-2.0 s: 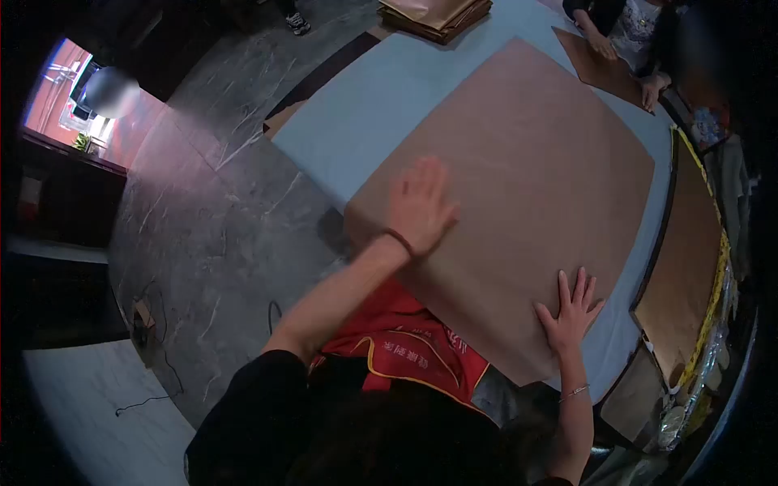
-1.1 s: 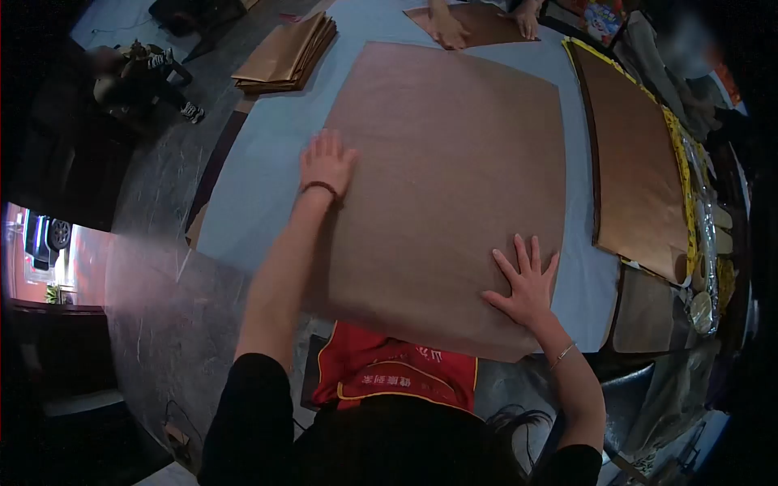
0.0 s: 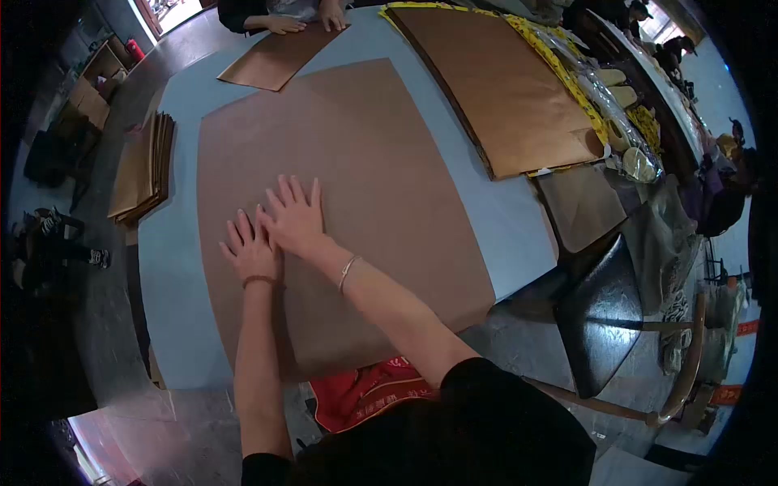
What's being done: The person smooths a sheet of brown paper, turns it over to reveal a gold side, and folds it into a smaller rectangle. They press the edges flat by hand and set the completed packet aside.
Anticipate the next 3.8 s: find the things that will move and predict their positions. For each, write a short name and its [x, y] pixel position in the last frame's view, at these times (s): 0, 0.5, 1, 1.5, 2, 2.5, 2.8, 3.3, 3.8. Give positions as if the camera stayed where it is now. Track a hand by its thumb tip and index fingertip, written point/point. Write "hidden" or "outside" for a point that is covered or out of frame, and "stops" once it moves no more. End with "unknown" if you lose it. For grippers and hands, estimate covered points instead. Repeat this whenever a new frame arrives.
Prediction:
large brown and gold paper sheet: [334, 207] [334, 207] [334, 207] [334, 207] [334, 207] [339, 218] [335, 229] stops
right hand: [264, 215]/[271, 186] [408, 251]/[404, 213] [430, 283]/[433, 249] [422, 289]/[419, 257] [422, 287]/[419, 256] [424, 281]/[421, 251] stops

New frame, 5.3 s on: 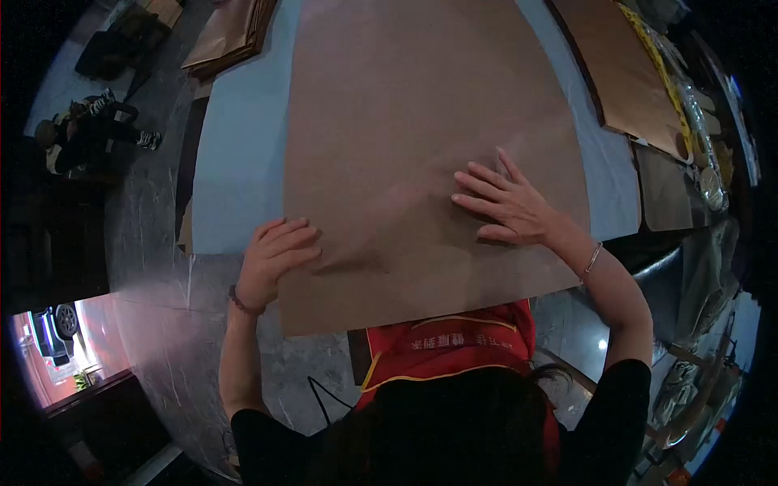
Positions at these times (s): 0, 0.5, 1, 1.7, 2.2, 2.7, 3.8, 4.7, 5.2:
large brown and gold paper sheet: [419, 143] [419, 153] [431, 146] [434, 166] [438, 142] [430, 123] [427, 135] stops
left hand: [300, 259]/[317, 248] [310, 259]/[322, 252] [291, 247]/[302, 240] [277, 268]/[296, 264] [259, 168]/[269, 162] [306, 37]/[310, 30] [315, 40]/[316, 43] [297, 51]/[283, 43] [298, 35]/[282, 25]
right hand: [477, 227]/[458, 191] [509, 213]/[491, 179] [585, 260]/[605, 223] [608, 245]/[600, 242] [637, 178]/[626, 163] [560, 45]/[564, 54] [536, 31]/[535, 38] [528, 28]/[525, 33] [540, 22]/[541, 32]

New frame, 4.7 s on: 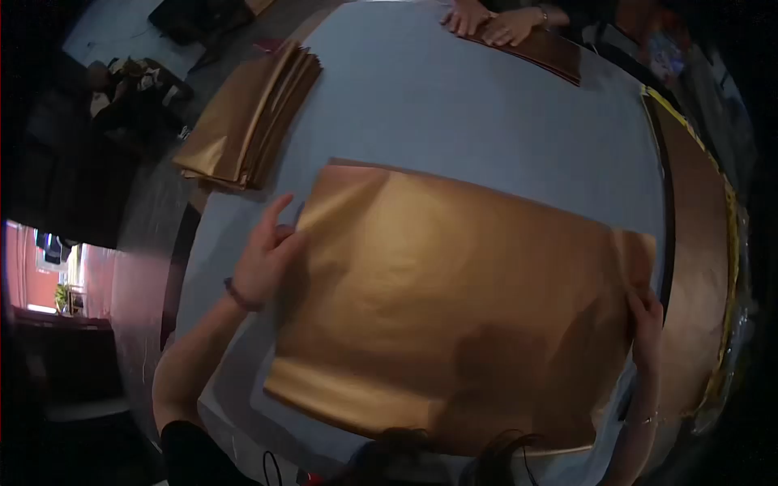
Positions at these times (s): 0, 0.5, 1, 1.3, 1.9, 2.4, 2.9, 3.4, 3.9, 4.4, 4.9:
large brown and gold paper sheet: [456, 306] [456, 300] [457, 299] [458, 302] [468, 307] [472, 310] [469, 308] [462, 310] [454, 300] stops
left hand: [300, 235]/[290, 197] [307, 202]/[293, 164] [322, 172]/[309, 132] [325, 171]/[314, 128] [317, 165]/[321, 133] [322, 167]/[334, 144] [318, 168]/[324, 140] [327, 167]/[314, 123] [322, 170]/[301, 124] [323, 173]/[306, 126] [324, 170]/[310, 122]
right hand: [632, 290]/[624, 289] [651, 269]/[643, 277] [650, 248]/[645, 263] [651, 253]/[645, 257] [641, 254]/[635, 259] [637, 269]/[637, 266] [639, 259]/[637, 265] stops

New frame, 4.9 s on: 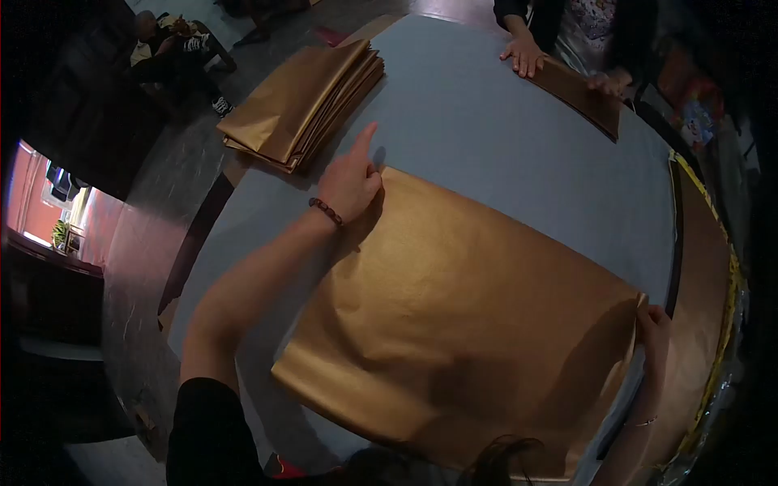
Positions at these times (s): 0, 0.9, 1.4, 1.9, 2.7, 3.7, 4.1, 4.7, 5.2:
large brown and gold paper sheet: [462, 322] [474, 336] [466, 332] [466, 332] [466, 332] [466, 332] [475, 325] [482, 327] [653, 393]
left hand: [373, 173]/[369, 124] [446, 258]/[462, 212] [448, 257]/[464, 214] [453, 248]/[467, 210] outside/[461, 471] [514, 258]/[532, 234] [493, 242]/[486, 211] [510, 231]/[509, 213] unknown
right hand: [642, 307]/[641, 319] [638, 314]/[637, 318] [552, 326]/[572, 284] [545, 326]/[561, 286] [544, 325]/[562, 283] [544, 326]/[563, 284] [545, 327]/[565, 286] [612, 316]/[673, 278] unknown

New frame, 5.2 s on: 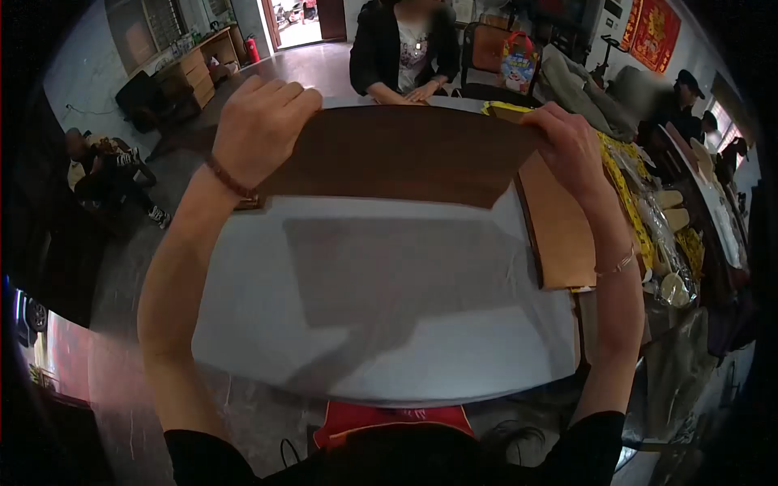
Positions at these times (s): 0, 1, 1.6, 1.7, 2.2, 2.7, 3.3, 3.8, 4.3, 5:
large brown and gold paper sheet: [389, 152] [395, 298] [392, 298] [392, 299] [392, 295] [401, 297] stops
left hand: [311, 112]/[307, 113] [346, 373]/[356, 365] [356, 381]/[355, 367] [356, 381]/[354, 368] [357, 380]/[355, 369] [356, 380]/[357, 367] [416, 269]/[404, 242] [376, 238]/[364, 215] [476, 253]/[463, 226] [502, 242]/[494, 222]
right hand: [533, 141]/[526, 124] [481, 374]/[477, 358] [476, 376]/[478, 355] [477, 376]/[478, 355] [469, 369]/[473, 347] [453, 370]/[457, 337] stops

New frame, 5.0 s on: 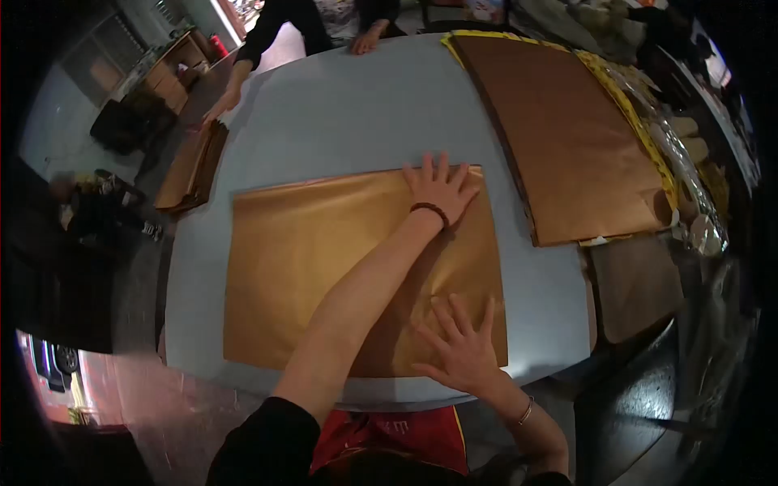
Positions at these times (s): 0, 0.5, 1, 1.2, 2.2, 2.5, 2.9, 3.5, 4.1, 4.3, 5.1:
left hand: [475, 188]/[463, 163] [344, 220]/[331, 190] [259, 261]/[253, 234] [295, 361]/[294, 330] [370, 372]/[382, 361] unknown
right hand: [415, 365]/[417, 323] [413, 365]/[418, 322] [412, 363]/[416, 320] [420, 360]/[424, 317] [530, 332]/[528, 310] [513, 333]/[522, 309] [507, 339]/[513, 317] [413, 360]/[408, 325] [416, 357]/[412, 322] unknown

